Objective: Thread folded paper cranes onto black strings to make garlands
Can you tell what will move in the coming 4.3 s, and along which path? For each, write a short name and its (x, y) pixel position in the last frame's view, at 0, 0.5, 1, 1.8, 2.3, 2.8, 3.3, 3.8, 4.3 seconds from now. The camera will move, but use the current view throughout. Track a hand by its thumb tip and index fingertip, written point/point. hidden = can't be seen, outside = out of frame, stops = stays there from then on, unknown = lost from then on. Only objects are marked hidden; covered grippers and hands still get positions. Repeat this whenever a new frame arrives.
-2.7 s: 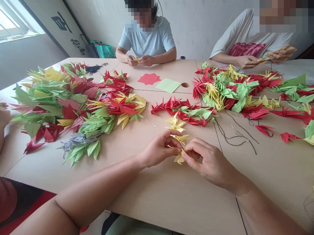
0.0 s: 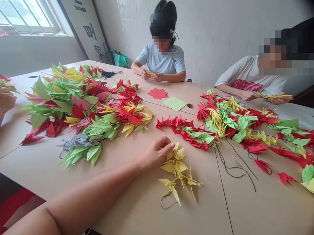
left hand: (176, 144)/(171, 150) (170, 150)/(174, 146) (177, 142)/(178, 143) (185, 147)/(185, 143) (187, 149)/(185, 147) (189, 149)/(186, 147) (187, 156)/(188, 142) (182, 158)/(189, 137) (181, 164)/(190, 139)

